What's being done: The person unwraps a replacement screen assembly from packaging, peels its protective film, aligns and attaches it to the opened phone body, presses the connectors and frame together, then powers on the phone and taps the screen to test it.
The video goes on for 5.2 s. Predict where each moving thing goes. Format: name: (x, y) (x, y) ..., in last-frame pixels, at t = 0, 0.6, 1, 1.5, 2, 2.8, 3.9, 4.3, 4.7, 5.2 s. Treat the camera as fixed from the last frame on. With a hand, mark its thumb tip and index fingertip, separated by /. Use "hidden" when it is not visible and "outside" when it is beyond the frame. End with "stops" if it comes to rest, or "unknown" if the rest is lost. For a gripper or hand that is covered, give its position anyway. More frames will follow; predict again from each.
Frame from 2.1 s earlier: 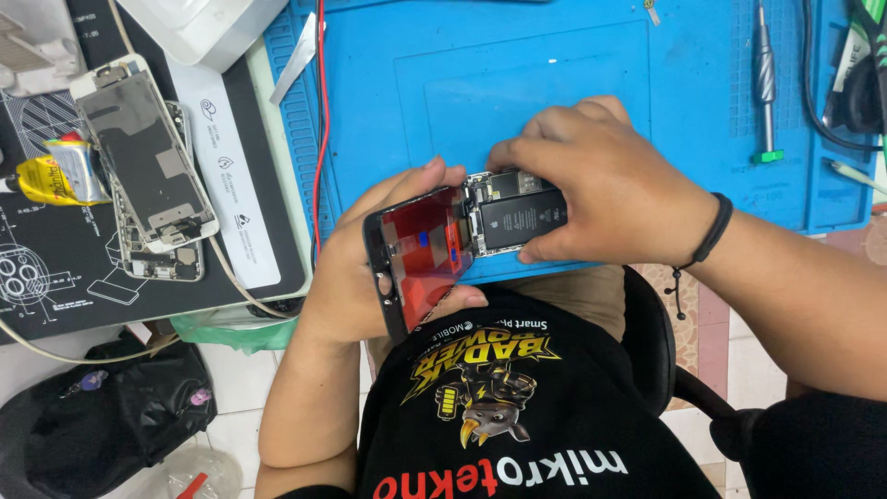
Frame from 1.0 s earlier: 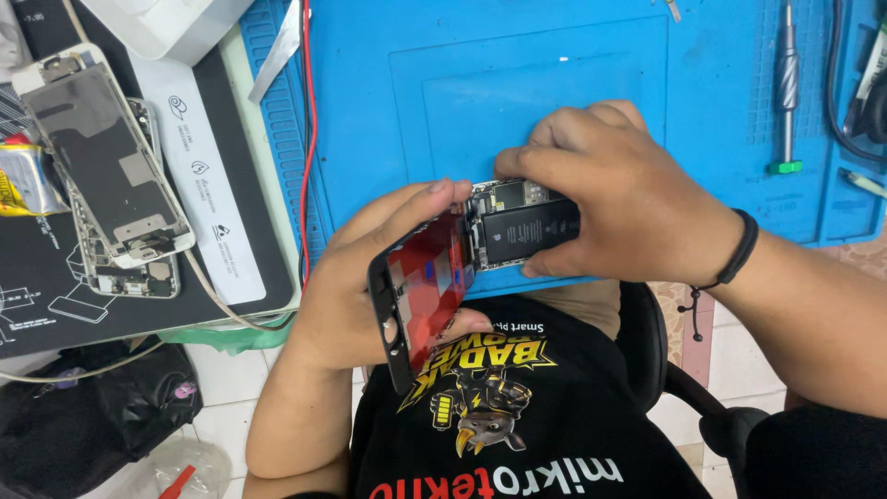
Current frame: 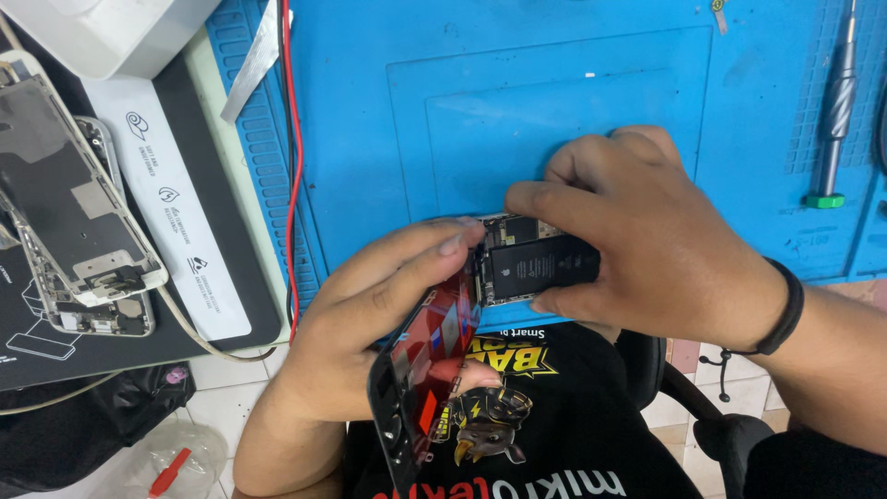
grey iPhone: (543, 258) (543, 261) (544, 261) (542, 260) (542, 262) (542, 260) (457, 321) (538, 338) (561, 349) (599, 301)
black replacement screen assembly: (425, 360) (423, 363) (423, 361) (420, 359) (420, 360) (421, 361) (489, 377) (514, 378) (583, 355) (608, 303)
right hand: (547, 315)/(513, 211) (546, 314)/(512, 209) (548, 315)/(512, 209) (548, 317)/(513, 207) (550, 317)/(513, 208) (549, 314)/(512, 210) (568, 296)/(509, 222) (532, 320)/(494, 250) (654, 399)/(704, 225) (651, 337)/(699, 227)

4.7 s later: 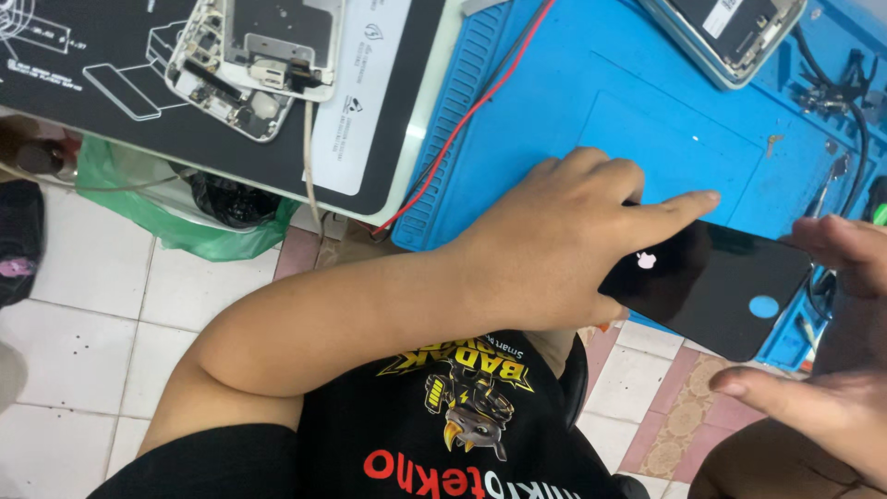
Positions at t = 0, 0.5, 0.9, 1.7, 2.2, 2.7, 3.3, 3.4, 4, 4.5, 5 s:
grey iPhone: (686, 281) (706, 269) (680, 255) (677, 256) (682, 257) outside outside outside outside outside outside
black replacement screen assembly: (707, 287) (707, 271) (673, 255) (667, 255) hidden hidden hidden hidden hidden hidden hidden
left hand: (609, 315)/(717, 202) (651, 301)/(779, 183) (628, 293)/(755, 179) (579, 280)/(702, 160) (616, 294)/(795, 126) (876, 375)/outside outside outside outside outside outside
right hand: (707, 359)/(815, 223) (690, 328)/(776, 243) (663, 312)/(729, 231) (655, 315)/(715, 215) (647, 307)/(687, 207) outside/(855, 266) outside outside outside outside outside/(838, 330)

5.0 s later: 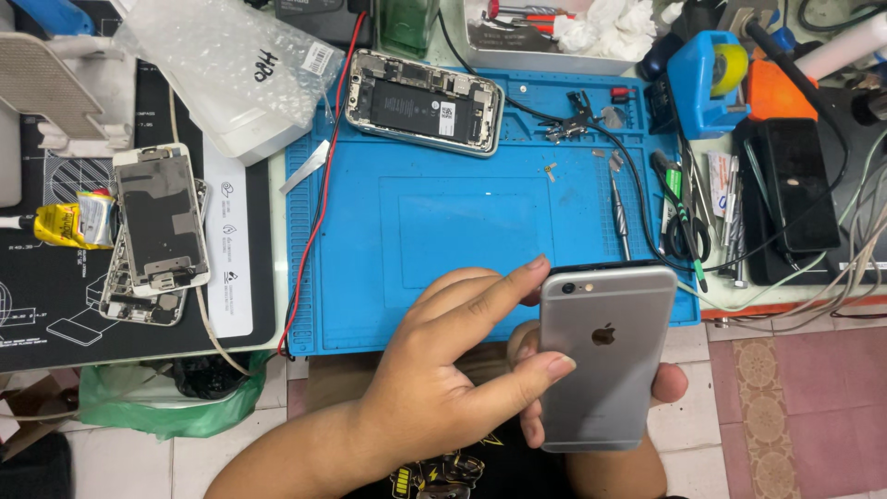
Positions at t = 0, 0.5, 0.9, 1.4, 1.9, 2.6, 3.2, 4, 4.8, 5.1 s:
grey iPhone: (604, 358) (609, 338) (521, 264) (492, 256) stops
left hand: (554, 372)/(545, 266) (504, 343)/(483, 250) (410, 293)/(377, 234) (425, 309)/(395, 249) (431, 314)/(400, 251) (442, 311)/(411, 251) (446, 312)/(414, 249) (354, 402)/(339, 388) (330, 443)/(316, 429) (308, 414)/(295, 402)
right hand: (693, 379)/(543, 292) (686, 370)/(568, 279) (514, 316)/(518, 242) (489, 298)/(484, 223) (490, 301)/(482, 218) (499, 301)/(495, 211) (545, 332)/(552, 242) (545, 373)/(569, 370) unknown

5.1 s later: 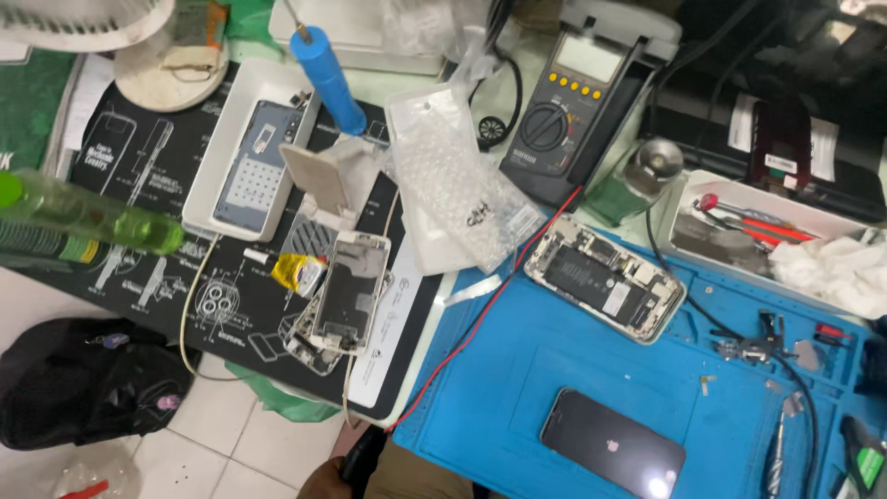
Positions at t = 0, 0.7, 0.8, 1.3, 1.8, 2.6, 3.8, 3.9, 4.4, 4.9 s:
grey iPhone: (613, 445) (613, 445) (613, 445) (612, 451) (618, 458) (617, 456) (620, 461) (619, 462) (620, 465) (622, 468)
left hand: (379, 470)/(372, 448) outside outside/(563, 434) (558, 481)/(581, 385) (564, 491)/(581, 397) (565, 485)/(573, 394) stops
right hand: (581, 461)/(580, 477) outside outside outside/(679, 456) outside/(681, 461) outside/(677, 457) outside/(675, 464) stops

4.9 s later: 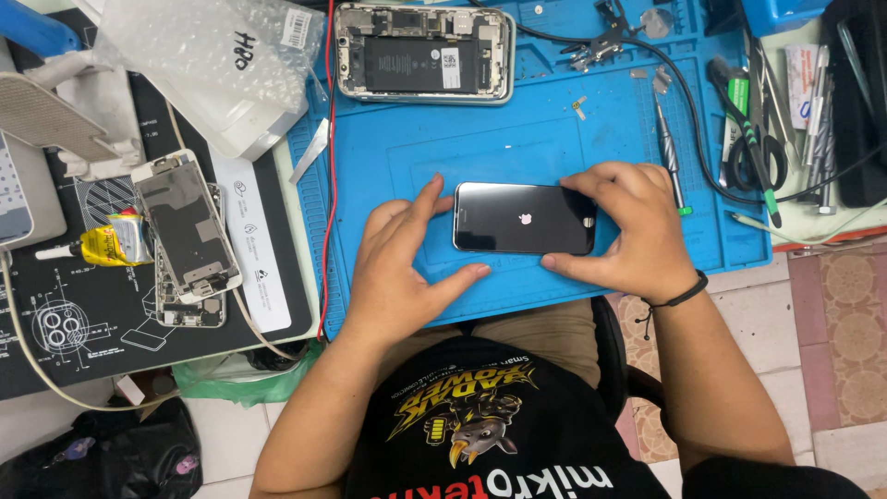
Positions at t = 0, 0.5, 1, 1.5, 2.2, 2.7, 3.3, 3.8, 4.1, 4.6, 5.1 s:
grey iPhone: (525, 219) (521, 220) (524, 221) (524, 221) (520, 222) (521, 221) (472, 275) (453, 281) (456, 271) (488, 234) (494, 223)
left hand: (481, 272)/(436, 177) (226, 262)/(299, 192) (395, 381)/(404, 336) (471, 445)/(520, 350) (396, 408)/(418, 337) (429, 315)/(408, 251) (446, 303)/(413, 222) (420, 306)/(395, 229) (419, 299)/(399, 221) (417, 282)/(350, 209) (453, 289)/(374, 191)
right hand: (550, 261)/(568, 187) (570, 234)/(579, 173) (624, 379)/(556, 356) (519, 456)/(500, 427) (532, 269)/(522, 181) (522, 269)/(535, 199) (471, 343)/(482, 255) (445, 349)/(466, 259) (445, 338)/(470, 249) (502, 278)/(504, 199) (514, 266)/(502, 189)

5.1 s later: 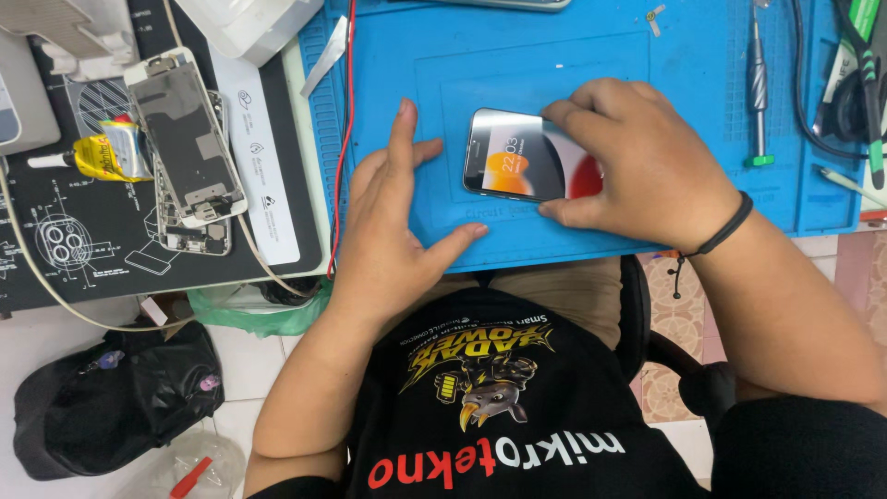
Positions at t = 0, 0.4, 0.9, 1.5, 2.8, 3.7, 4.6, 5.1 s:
grey iPhone: (535, 159) (531, 156) (478, 116) (443, 132) (447, 137) (460, 143) stops
left hand: (480, 233)/(396, 104) (476, 209)/(386, 105) (407, 146)/(506, 107) (368, 135)/(490, 135) (376, 136)/(494, 145) (387, 138)/(492, 144) (378, 138)/(492, 143) (381, 142)/(492, 140)
right hand: (552, 212)/(550, 116) (545, 205)/(556, 112) (449, 196)/(524, 94) (486, 237)/(498, 127) (463, 243)/(480, 148) (486, 187)/(495, 163) (474, 223)/(484, 152) (493, 206)/(494, 140)

